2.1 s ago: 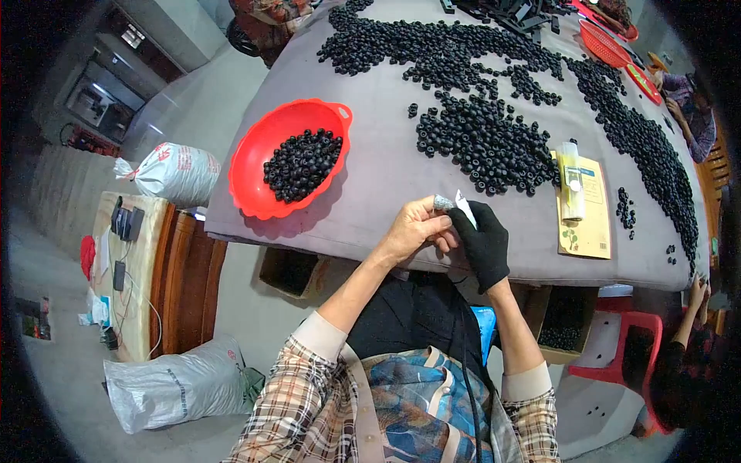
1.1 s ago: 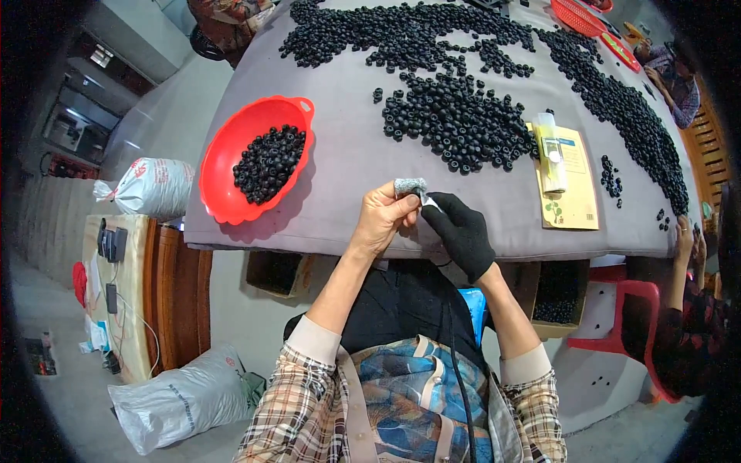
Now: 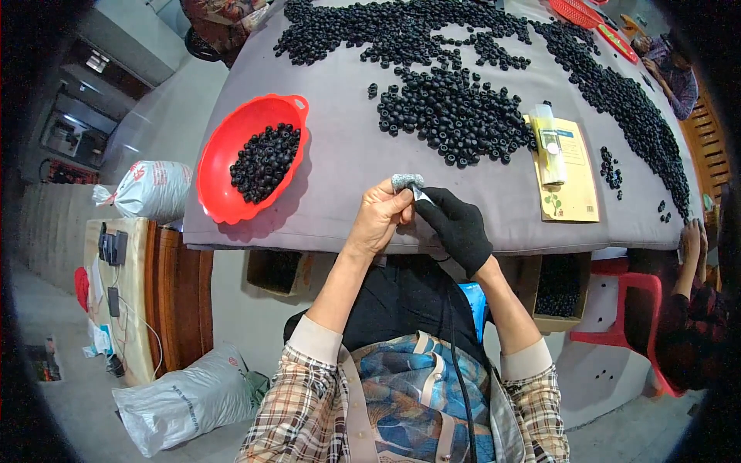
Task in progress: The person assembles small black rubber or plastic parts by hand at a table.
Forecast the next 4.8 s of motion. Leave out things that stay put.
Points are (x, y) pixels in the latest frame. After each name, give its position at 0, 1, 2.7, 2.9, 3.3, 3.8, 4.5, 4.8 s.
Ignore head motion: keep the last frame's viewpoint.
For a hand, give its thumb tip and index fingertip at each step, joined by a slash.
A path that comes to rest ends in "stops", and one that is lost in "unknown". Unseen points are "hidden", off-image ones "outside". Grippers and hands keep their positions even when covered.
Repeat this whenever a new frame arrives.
small white-handled trimming knife: (420, 194) (418, 200) (425, 197) (427, 196) (432, 191) (426, 179) (429, 185) (422, 196)
small black ring part: hidden hidden (392, 132) (395, 134) (403, 138) (417, 182) (408, 181) (409, 182)
left hand: (411, 189)/(418, 185) (409, 191)/(417, 184) (396, 139)/(389, 132) (403, 133)/(390, 123) (406, 145)/(399, 143) (418, 186)/(424, 185) (404, 182)/(411, 182) (406, 184)/(415, 180)
right hand: (426, 208)/(420, 194) (424, 214)/(418, 202) (427, 218)/(421, 198) (429, 210)/(423, 199) (431, 203)/(428, 194) (427, 189)/(426, 186) (431, 199)/(429, 188) (424, 212)/(417, 198)

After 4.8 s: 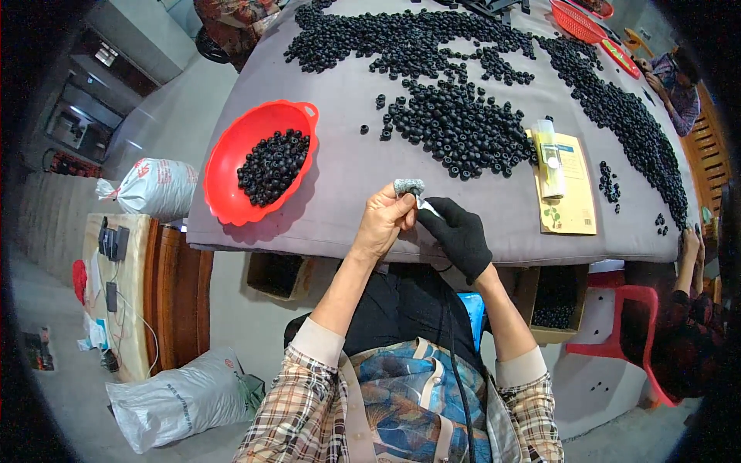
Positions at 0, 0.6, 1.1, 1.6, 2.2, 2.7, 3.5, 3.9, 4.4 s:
left hand: (411, 194)/(419, 190) (412, 195)/(418, 191) (411, 199)/(418, 195) (413, 200)/(421, 196) (410, 192)/(417, 189) (410, 195)/(418, 192) (412, 197)/(420, 195) (330, 180)/(331, 170) (364, 142)/(358, 131)

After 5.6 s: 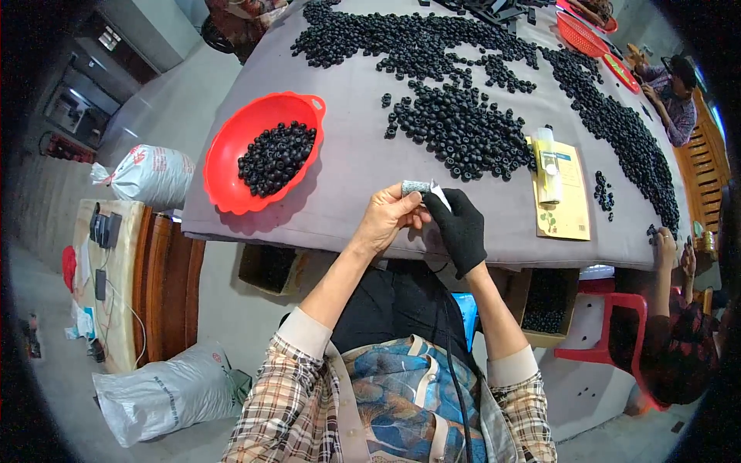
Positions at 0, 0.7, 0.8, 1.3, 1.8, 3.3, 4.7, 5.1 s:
small white-handled trimming knife: (439, 194) (439, 195) (436, 195) (435, 195) (439, 191) (445, 195) (590, 180) (615, 180)
left hand: (420, 192)/(425, 196) (420, 197)/(425, 193) (420, 197)/(424, 192) (412, 186)/(416, 185) (424, 198)/(424, 198) (427, 204)/(427, 196) (434, 219)/(436, 208) (433, 221)/(436, 211)
right hand: (432, 207)/(432, 193) (428, 204)/(434, 196) (427, 202)/(433, 196) (427, 207)/(428, 195) (431, 204)/(429, 193) (439, 199)/(439, 193) (583, 185)/(590, 176) (609, 184)/(616, 177)

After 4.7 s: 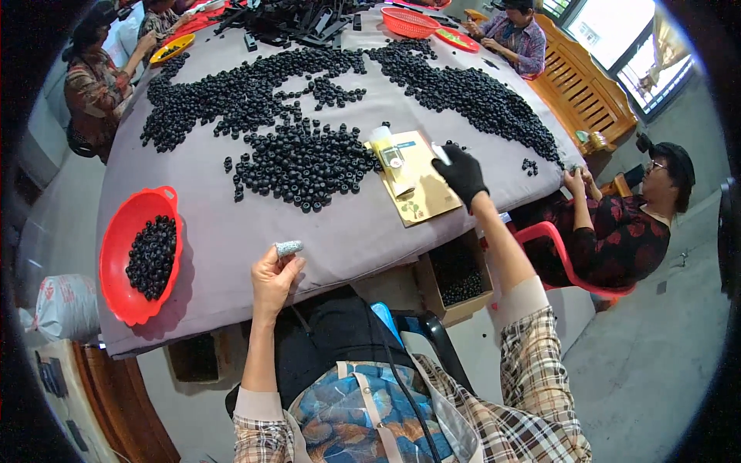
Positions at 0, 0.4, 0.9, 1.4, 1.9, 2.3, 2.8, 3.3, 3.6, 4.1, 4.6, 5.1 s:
small white-handled trimming knife: (440, 153) (469, 140) (467, 127) (467, 134) (428, 134) (339, 226) (346, 220) stops
small black ring part: hidden hidden hidden hidden (231, 201) (231, 201) (231, 201) (231, 201) (231, 201) (254, 204) stops
left hand: (303, 259)/(300, 248) (303, 261)/(301, 251) (299, 259)/(297, 250) (300, 259)/(297, 252) (301, 258)/(298, 250) (295, 257)/(294, 248) (302, 254)/(302, 246) (294, 245)/(294, 236) (239, 212)/(234, 198) (247, 230)/(253, 218) (240, 223)/(236, 213) (256, 208)/(251, 199)
right hand: (434, 160)/(439, 149) (464, 147)/(470, 137) (455, 133)/(462, 125) (467, 141)/(465, 128) (427, 143)/(429, 133) (334, 234)/(336, 220) (345, 230)/(347, 210) stops

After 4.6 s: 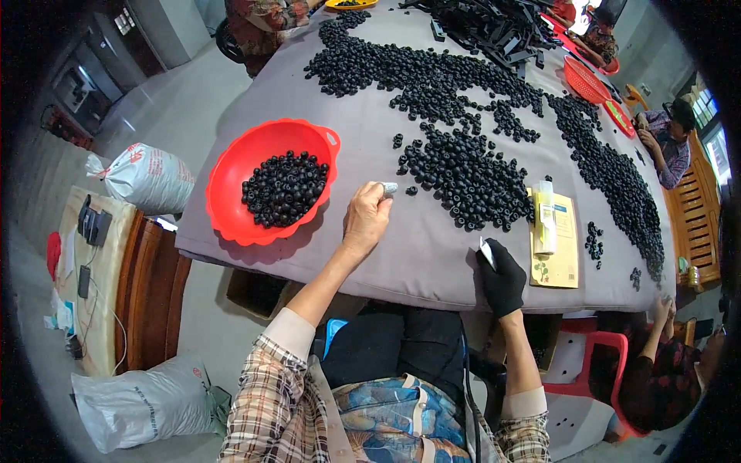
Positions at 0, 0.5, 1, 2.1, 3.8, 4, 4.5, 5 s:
small white-handled trimming knife: (486, 251) (487, 252) (420, 195) (420, 184) (400, 191) stops
small black ring part: (411, 191) (412, 189) (399, 184) (401, 185) (392, 183) stops
left hand: (389, 201)/(389, 190) (410, 195)/(408, 185) (400, 190)/(402, 177) (399, 188)/(402, 181) stops
right hand: (482, 257)/(491, 242) (480, 255)/(489, 243) (413, 201)/(416, 186) (408, 204)/(408, 188) (404, 202)/(402, 188) (403, 201)/(401, 187) (400, 212)/(398, 187) (404, 200)/(400, 188)

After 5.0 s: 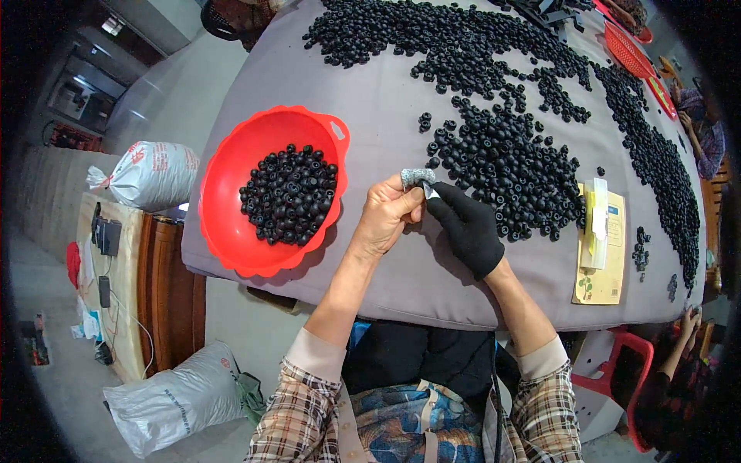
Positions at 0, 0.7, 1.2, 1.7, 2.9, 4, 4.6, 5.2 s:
small white-handled trimming knife: (430, 191) (432, 190) (429, 193) (432, 190) (441, 186) (449, 183) (438, 191) (434, 191)
small black ring part: (432, 163) (432, 163) (432, 163) (432, 163) (432, 163) (429, 164) (421, 177) (423, 178)
left hand: (422, 189)/(430, 181) (424, 191)/(431, 183) (420, 188)/(426, 179) (424, 191)/(431, 182) (313, 212)/(322, 194) (431, 172)/(427, 161) (422, 183)/(427, 171) (424, 184)/(430, 173)
right hand: (434, 206)/(430, 187) (434, 208)/(430, 190) (434, 207)/(431, 192) (435, 210)/(432, 193) (442, 197)/(440, 187) (449, 200)/(450, 186) (435, 203)/(437, 187) (430, 206)/(431, 183)

